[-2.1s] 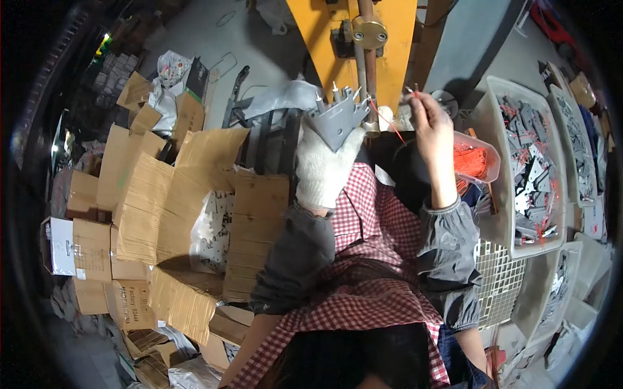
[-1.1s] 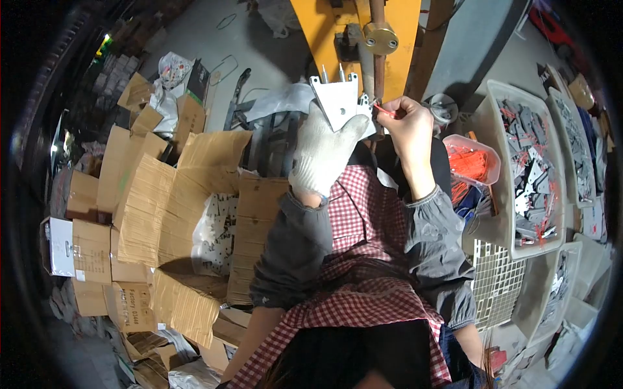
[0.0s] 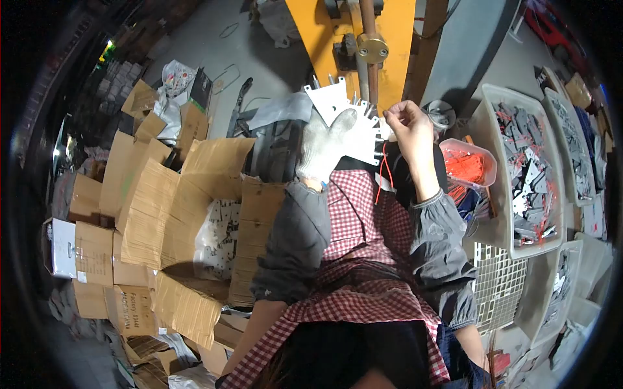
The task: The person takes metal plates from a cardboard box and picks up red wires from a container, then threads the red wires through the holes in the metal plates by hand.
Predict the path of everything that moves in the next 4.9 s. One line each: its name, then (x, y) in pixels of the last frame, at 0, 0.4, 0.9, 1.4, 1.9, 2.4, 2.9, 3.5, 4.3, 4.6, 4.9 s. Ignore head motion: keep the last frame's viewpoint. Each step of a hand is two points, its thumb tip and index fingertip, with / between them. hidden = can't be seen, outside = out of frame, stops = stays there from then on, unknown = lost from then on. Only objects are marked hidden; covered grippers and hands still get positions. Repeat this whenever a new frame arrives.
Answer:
stack of triangular metal plates: (347, 119) (349, 117) (353, 121) (339, 159) (334, 220) (353, 190) (429, 161) (396, 229) (401, 217) stops
triangular metal plates with red wires: hidden hidden hidden hidden (380, 229) (401, 199) (456, 177) hidden hidden hidden hidden
red wire: (387, 116) (384, 111) (383, 114) (406, 165) (434, 179) (446, 157) (458, 145) hidden hidden hidden hidden
left hand: (352, 114)/(349, 105) (357, 102)/(334, 108) (356, 111)/(345, 104) (361, 169)/(338, 139) (362, 219)/(312, 174) (366, 196)/(306, 154) (420, 171)/(415, 156) (390, 231)/(393, 220) (398, 225)/(397, 207) stops
right hand: (389, 113)/(395, 113) (384, 113)/(388, 112) (384, 116)/(388, 114) (427, 171)/(435, 155) (465, 185)/(467, 177) (457, 221)/(461, 219) (460, 183)/(456, 179) (478, 181)/(478, 177) (443, 188)/(453, 202) (442, 185)/(455, 196) (452, 192)/(450, 196)

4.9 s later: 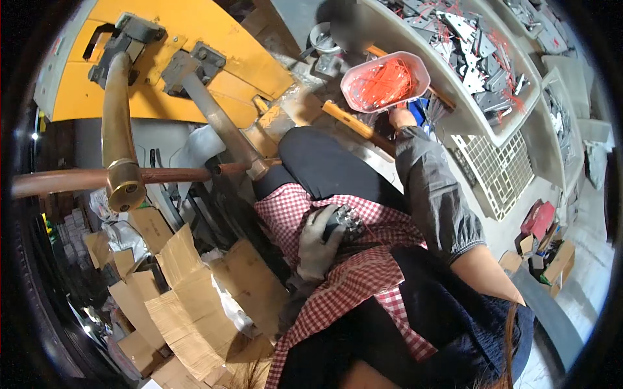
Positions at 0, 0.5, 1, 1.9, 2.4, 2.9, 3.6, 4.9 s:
stack of triangular metal plates: (341, 224) (341, 224) (339, 224) (350, 230) (348, 229) (346, 229) (329, 222) (198, 210)
red wire: hidden hidden hidden (361, 181) (368, 224) (403, 205) (388, 181) (228, 165)
left hand: (344, 226)/(333, 207) (344, 227)/(331, 207) (342, 225)/(330, 207) (348, 186)/(358, 182) (362, 228)/(364, 217) (353, 246)/(327, 214) (335, 229)/(310, 219) (214, 216)/(196, 204)
right hand: (391, 112)/(393, 115) (416, 141)/(416, 141) (400, 82)/(393, 76) (385, 203)/(376, 201) (376, 233)/(369, 215) (405, 195)/(399, 193) (395, 178)/(383, 176) (231, 170)/(238, 161)

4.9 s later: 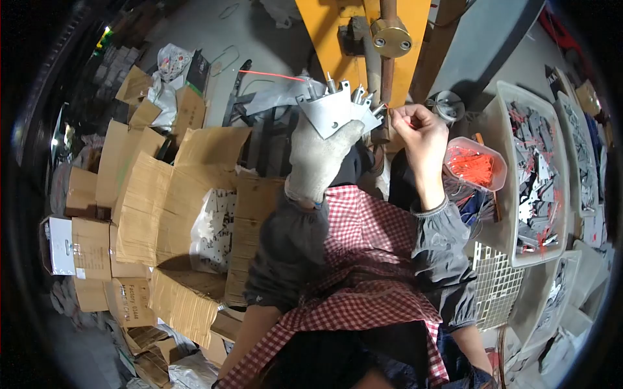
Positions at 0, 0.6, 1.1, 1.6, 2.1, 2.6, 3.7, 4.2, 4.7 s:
stack of triangular metal plates: (337, 113) (339, 112) (342, 115) (304, 186) (312, 183) (327, 149) (344, 119) (344, 126) (353, 117)
red wire: (393, 110) (392, 113) (406, 130) (402, 139) (399, 148) (395, 157) hidden (399, 177) (381, 176)
left hand: (357, 126)/(346, 106) (348, 120)/(354, 103) (354, 132)/(344, 109) (308, 201)/(300, 189) (307, 191)/(308, 195) (336, 158)/(324, 137) (363, 132)/(358, 110) (351, 125)/(351, 105) (367, 125)/(359, 106)
right hand: (395, 114)/(400, 115) (394, 119)/(401, 117) (473, 210)/(472, 209) (463, 197)/(467, 206) (467, 190)/(469, 200) (458, 144)/(455, 138) (393, 115)/(401, 119) (443, 115)/(448, 107) (395, 112)/(400, 113)

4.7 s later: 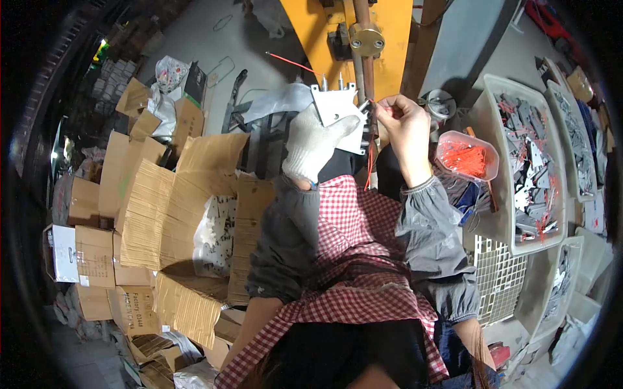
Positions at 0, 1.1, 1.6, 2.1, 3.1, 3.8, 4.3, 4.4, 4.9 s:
stack of triangular metal plates: (339, 113) (366, 146) (370, 210) (383, 232) stops
bundle of red wires: hidden hidden hidden (464, 159) (503, 149) (501, 150) (490, 159) (491, 170) (489, 178)
red wire: (370, 167) (419, 186) hidden hidden hidden hidden hidden hidden hidden
left hand: (353, 120)/(346, 104) (379, 149)/(378, 134) (381, 211)/(385, 199) (392, 222)/(396, 212) (449, 155)/(450, 146) (473, 135)/(488, 138) (484, 124)/(488, 129) (465, 97)/(467, 96) (449, 106)/(450, 99)
right hand: (379, 107)/(384, 108) (387, 198)/(382, 194) (489, 152)/(488, 151) (466, 166)/(467, 163) (502, 143)/(495, 145) (498, 145)/(490, 143) (492, 149)/(486, 164) (490, 159)/(487, 176) (486, 167)/(483, 184)

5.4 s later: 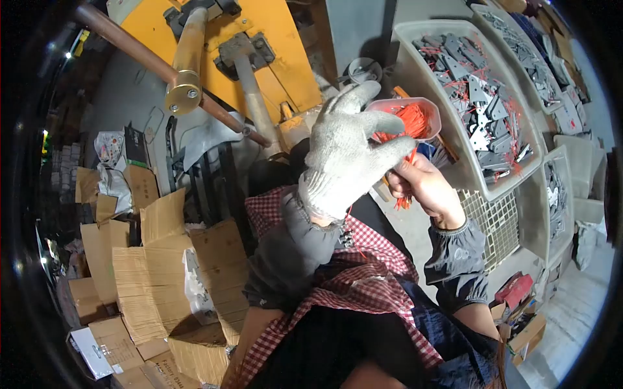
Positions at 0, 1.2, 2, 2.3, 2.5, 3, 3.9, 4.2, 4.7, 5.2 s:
stack of triangular metal plates: (344, 238) (344, 238) (344, 238) (344, 238) (344, 238) (344, 238) (338, 243) (298, 226) (231, 187) (238, 151)
bundle of red wires: (406, 170) (402, 213) (410, 189) (390, 235) (378, 242) (412, 207) (410, 196) (388, 186) (295, 126) (281, 123)
left hand: (394, 139)/(393, 124) (393, 203)/(385, 186) (301, 231)/(303, 214) (323, 265)/(331, 257) (321, 267)/(326, 265) (331, 272)/(340, 271) (333, 263)/(333, 237) (286, 239)/(291, 219) (231, 205)/(210, 188) (240, 165)/(224, 150)
right hand: (391, 153)/(385, 173) (395, 207)/(382, 213) (405, 181)/(395, 185) (346, 255)/(339, 234) (336, 262)/(337, 240) (383, 208)/(382, 198) (400, 186)/(390, 193) (383, 180)/(370, 183) (277, 137)/(279, 137) (260, 136)/(267, 128)

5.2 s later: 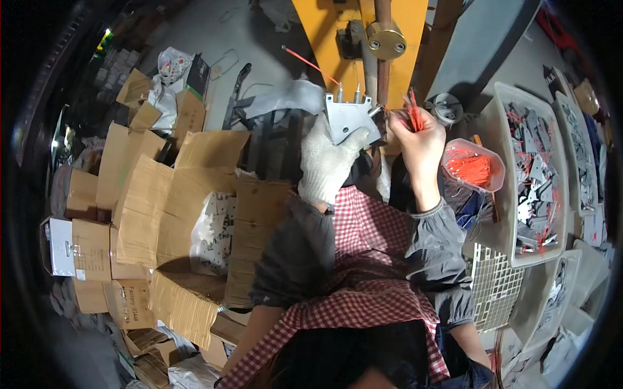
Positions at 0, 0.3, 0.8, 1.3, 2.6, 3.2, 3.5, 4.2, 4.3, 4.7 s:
stack of triangular metal plates: (350, 120) (350, 119) (348, 126) (358, 132) (364, 137) (362, 139) (363, 140) (361, 141) (362, 140) (371, 142)
bundle of red wires: (416, 117) (410, 118) (457, 118) (413, 115) (414, 200) (439, 148) (425, 141) (409, 139) (416, 153) (385, 207)
left hand: (363, 132)/(351, 110) (364, 130)/(352, 113) (349, 124)/(344, 107) (361, 131)/(351, 113) (362, 137)/(354, 123) (363, 137)/(356, 121) (362, 136)/(355, 120) (362, 133)/(358, 126) (362, 134)/(362, 128) (364, 139)/(355, 120)
right hand: (393, 117)/(399, 114) (391, 121)/(398, 120) (447, 116)/(447, 112) (395, 115)/(401, 113) (395, 196)/(398, 191) (426, 143)/(433, 130) (418, 143)/(424, 116) (401, 143)/(403, 137) (402, 158)/(406, 146) (362, 214)/(367, 202)

